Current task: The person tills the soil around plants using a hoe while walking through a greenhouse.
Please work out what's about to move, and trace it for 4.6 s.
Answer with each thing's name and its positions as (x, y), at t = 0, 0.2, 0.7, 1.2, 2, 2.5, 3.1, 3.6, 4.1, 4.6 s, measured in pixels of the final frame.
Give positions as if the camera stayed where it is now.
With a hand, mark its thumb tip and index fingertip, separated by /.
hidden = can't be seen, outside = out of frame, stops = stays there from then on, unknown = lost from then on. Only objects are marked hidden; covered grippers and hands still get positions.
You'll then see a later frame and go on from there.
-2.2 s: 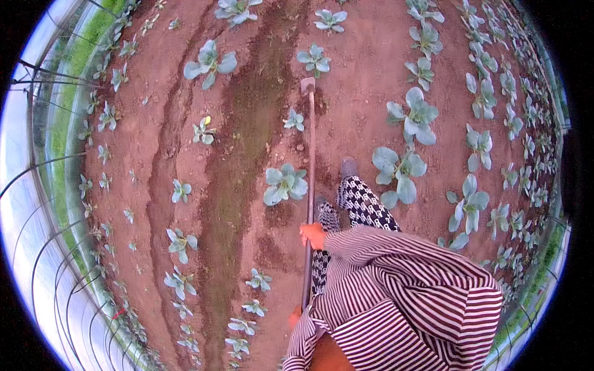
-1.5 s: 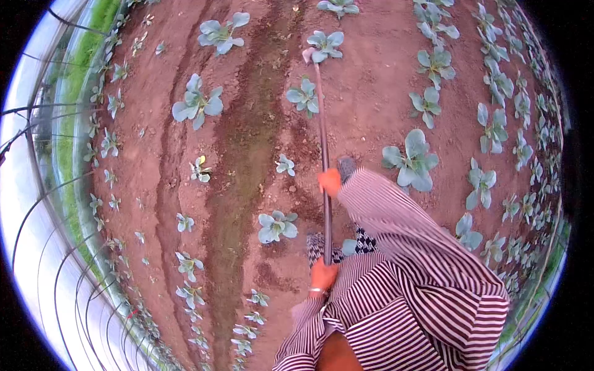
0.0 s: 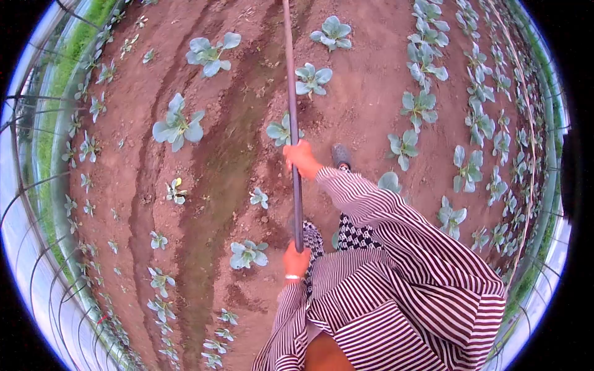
long-handled hoe: (293, 109) (323, 90) (335, 118) (329, 132) (360, 40) (363, 34) (363, 35) outside outside outside
left hand: (306, 247)/(300, 245) (344, 207)/(337, 207) (343, 254)/(333, 253) (341, 254)/(333, 250) (395, 106)/(387, 108) (388, 113)/(380, 114) (388, 118)/(378, 116) (404, 15)/(400, 15) (425, 11)/(420, 14) (414, 12)/(407, 14)
right hand: (285, 149)/(288, 153) (320, 120)/(321, 121) (323, 156)/(327, 161) (321, 174)/(325, 177) (356, 62)/(359, 64) (358, 57)/(360, 58) (357, 57)/(361, 58) outside (380, 2)/(384, 2) outside

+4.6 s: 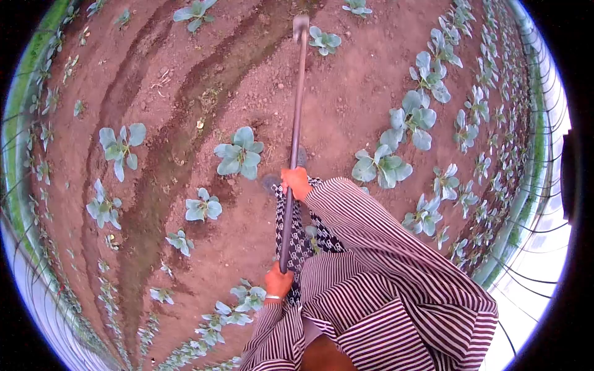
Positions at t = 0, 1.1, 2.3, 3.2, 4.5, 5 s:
long-handled hoe: (296, 139) (360, 79) (378, 21) (404, 13) outside outside
left hand: (289, 274)/(283, 266) (369, 200)/(357, 197) (373, 146)/(363, 145) (423, 79)/(415, 78) (445, 14)/(440, 13) (445, 33)/(437, 31)
right hand: (282, 175)/(284, 179) (342, 106)/(346, 110) (368, 43)/(370, 47) (395, 24)/(398, 27) outside (421, 0)/(422, 2)

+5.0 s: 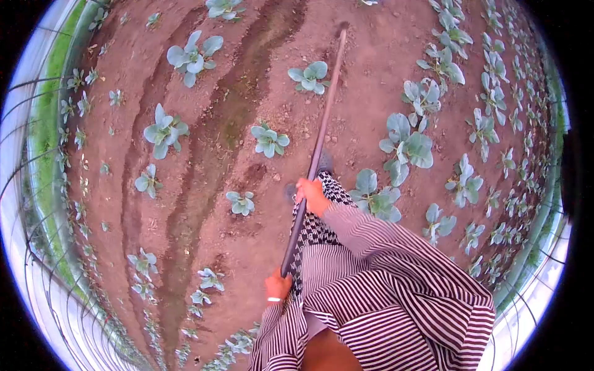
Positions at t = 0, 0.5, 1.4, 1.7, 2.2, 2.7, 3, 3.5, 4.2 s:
long-handled hoe: (319, 147) (308, 165) (278, 214) (279, 198) (298, 109) (378, 38) (375, 8) (363, 46) (365, 36)
left hand: (289, 275)/(282, 270) (295, 280)/(290, 274) (278, 332)/(271, 330) (276, 317)/(272, 313) (274, 268)/(268, 263) (365, 174)/(353, 168) (386, 133)/(374, 131) (389, 150)/(381, 152) (381, 141)/(371, 142)
right hand: (299, 181)/(300, 185) (297, 192)/(298, 196) (267, 251)/(269, 255) (271, 222)/(273, 227) (276, 146)/(279, 153) (367, 47)/(369, 50) (371, 18)/(374, 21) (353, 70)/(356, 73) (353, 55)/(357, 57)

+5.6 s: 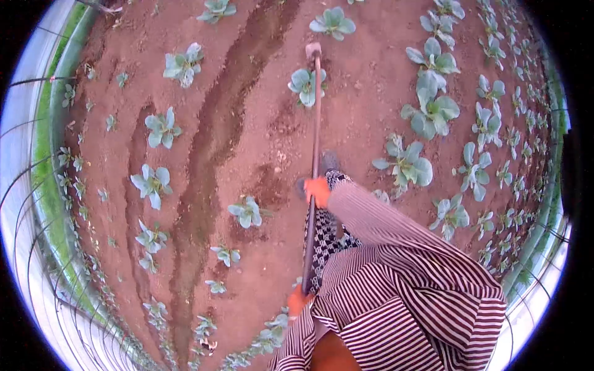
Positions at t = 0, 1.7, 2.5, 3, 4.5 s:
long-handled hoe: (316, 158) (358, 56) outside outside outside
left hand: (312, 290)/(303, 285) (377, 182)/(365, 178) (416, 35)/(410, 36) (431, 57)/(420, 58) outside
right hand: (305, 183)/(308, 185) (346, 77)/(348, 82) outside outside outside

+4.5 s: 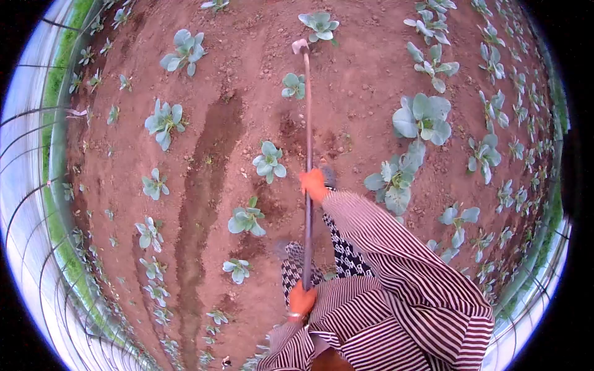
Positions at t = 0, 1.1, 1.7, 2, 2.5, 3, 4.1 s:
long-handled hoe: (309, 154) (293, 123) (347, 32) (338, 32) (345, 35) outside outside
left hand: (313, 287)/(308, 286) (286, 289)/(279, 287) (384, 135)/(374, 137) (376, 162)/(361, 165) (384, 144)/(368, 144) (377, 52)/(367, 52) (411, 4)/(402, 8)
right hand: (300, 176)/(303, 181) (277, 163)/(282, 166) (339, 57)/(342, 60) (332, 52)/(337, 54) (338, 60)/(341, 65) outside outside

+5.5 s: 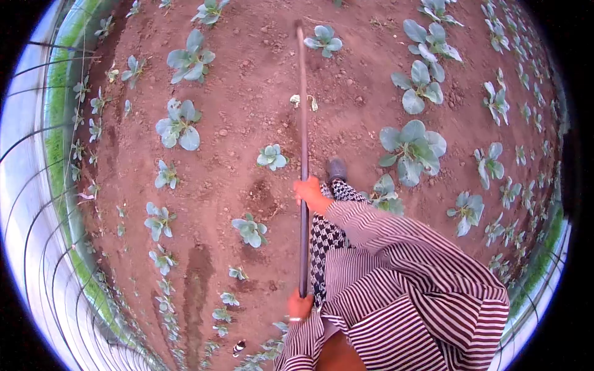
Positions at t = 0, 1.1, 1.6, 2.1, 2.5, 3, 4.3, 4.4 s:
long-handled hoe: (304, 154) (324, 21) (352, 56) (348, 47) (344, 11) outside outside outside
left hand: (310, 294)/(304, 293) (351, 176)/(344, 176) (394, 192)/(385, 195) (392, 142)/(382, 145) (382, 137)/(368, 138) (425, 19)/(419, 22) outside outside
right hand: (294, 183)/(299, 185) (319, 47)/(321, 53) (348, 80)/(351, 84) (338, 78)/(343, 81) (339, 28)/(344, 30) outside outside outside

